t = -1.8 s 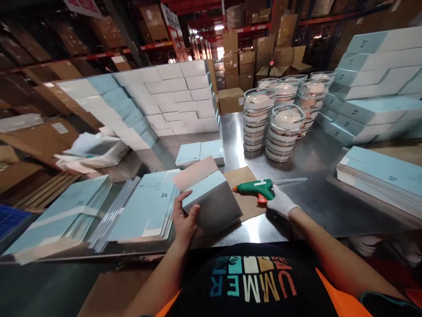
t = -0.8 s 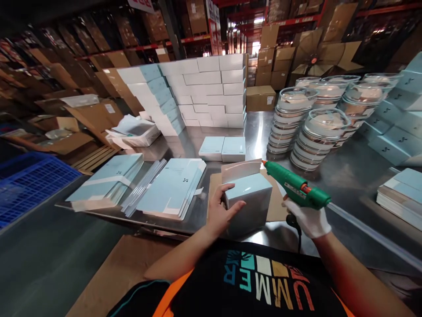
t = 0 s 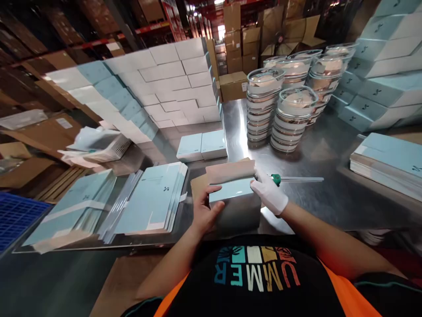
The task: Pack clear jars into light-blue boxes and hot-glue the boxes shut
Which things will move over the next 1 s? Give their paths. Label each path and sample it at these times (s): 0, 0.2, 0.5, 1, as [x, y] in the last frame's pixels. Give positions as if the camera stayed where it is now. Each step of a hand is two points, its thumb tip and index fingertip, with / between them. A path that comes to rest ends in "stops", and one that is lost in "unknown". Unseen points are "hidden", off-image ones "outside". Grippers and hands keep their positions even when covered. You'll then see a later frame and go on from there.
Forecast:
left hand: [224, 200]/[219, 189] [218, 199]/[205, 188] [219, 203]/[220, 198] [219, 207]/[223, 200]
right hand: [244, 178]/[238, 169] [244, 199]/[245, 181] [246, 199]/[239, 194] [245, 200]/[233, 198]

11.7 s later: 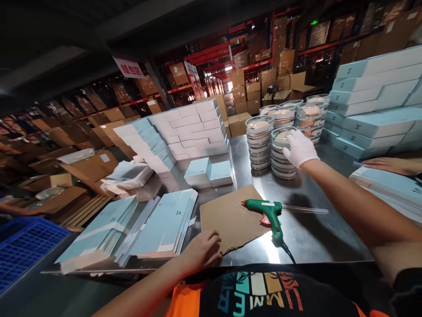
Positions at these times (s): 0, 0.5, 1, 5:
green hot glue gun: [266, 210] [266, 210] [266, 210] [292, 191]
light-blue box: [166, 222] [166, 222] [166, 222] [216, 219]
clear jar: [259, 126] [259, 126] [256, 126] [268, 136]
stack of clear jars: [260, 148] [260, 148] [257, 150] [258, 164]
stack of clear jars: [284, 155] [294, 153] [298, 152] [298, 152]
left hand: [217, 253]/[220, 244] [225, 252]/[227, 235] [224, 251]/[226, 235] [205, 205]/[201, 197]
right hand: [282, 148]/[285, 137] [307, 141]/[305, 143] [247, 134]/[250, 124] [276, 209]/[271, 200]

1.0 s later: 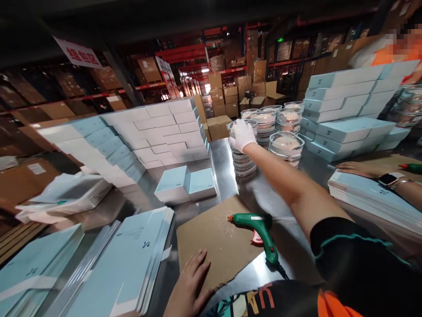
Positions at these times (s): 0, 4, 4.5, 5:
green hot glue gun: [255, 225] [291, 212] [236, 254] [256, 227]
light-blue box: [125, 260] [199, 267] [212, 258] [206, 265]
clear jar: [241, 129] [259, 143] stops
stack of clear jars: [243, 156] [257, 187] stops
left hand: [210, 283]/[212, 261] [181, 247]/[176, 228] [212, 250]/[198, 231] [185, 249]/[181, 228]
right hand: [231, 139]/[234, 127] [274, 234]/[265, 219] [234, 258]/[244, 265] [255, 212]/[256, 228]

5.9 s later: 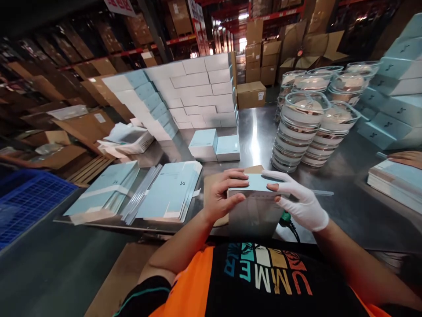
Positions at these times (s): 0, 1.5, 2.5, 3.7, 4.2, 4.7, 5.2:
green hot glue gun: [286, 216] [286, 216] [286, 216] [273, 188] [277, 194] [288, 177] [278, 189]
light-blue box: [254, 201] [235, 162] [255, 204] [228, 194] [243, 198] stops
clear jar: [305, 107] [309, 99] [253, 194] hidden hidden hidden hidden
left hand: [244, 198]/[247, 186] [224, 186]/[206, 168] [243, 223]/[234, 201] [221, 205]/[214, 193] [239, 197]/[232, 185] [236, 197]/[228, 186] [231, 195]/[228, 184]
right hand: [273, 197]/[267, 189] [342, 89]/[341, 94] [297, 200]/[295, 173] [280, 203]/[279, 197] [270, 205]/[274, 207] [274, 189]/[276, 192] [269, 181]/[267, 174]

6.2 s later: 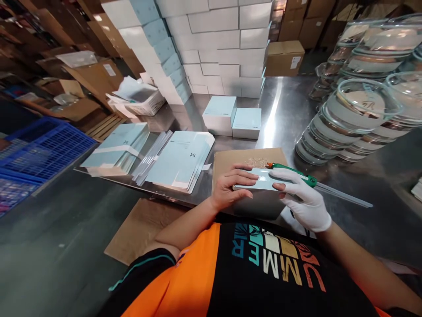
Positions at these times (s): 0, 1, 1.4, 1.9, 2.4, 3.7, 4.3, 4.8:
green hot glue gun: [295, 174] [295, 174] [295, 174] [295, 174] [295, 174] [274, 178] [361, 176] hidden
light-blue box: [258, 188] [248, 112] [253, 111] stops
light-blue box: [181, 158] [181, 158] [180, 154] [238, 177] [278, 173] hidden [290, 200] [277, 188]
left hand: [254, 197]/[256, 186] [175, 159]/[158, 153] [167, 156]/[152, 149] [216, 203]/[229, 181] [250, 193]/[213, 150] unknown
right hand: [278, 193]/[273, 188] [259, 105]/[260, 106] [266, 127]/[267, 126] [276, 168]/[259, 147] [290, 187]/[284, 153] [293, 210]/[297, 207] [359, 204]/[341, 190] unknown

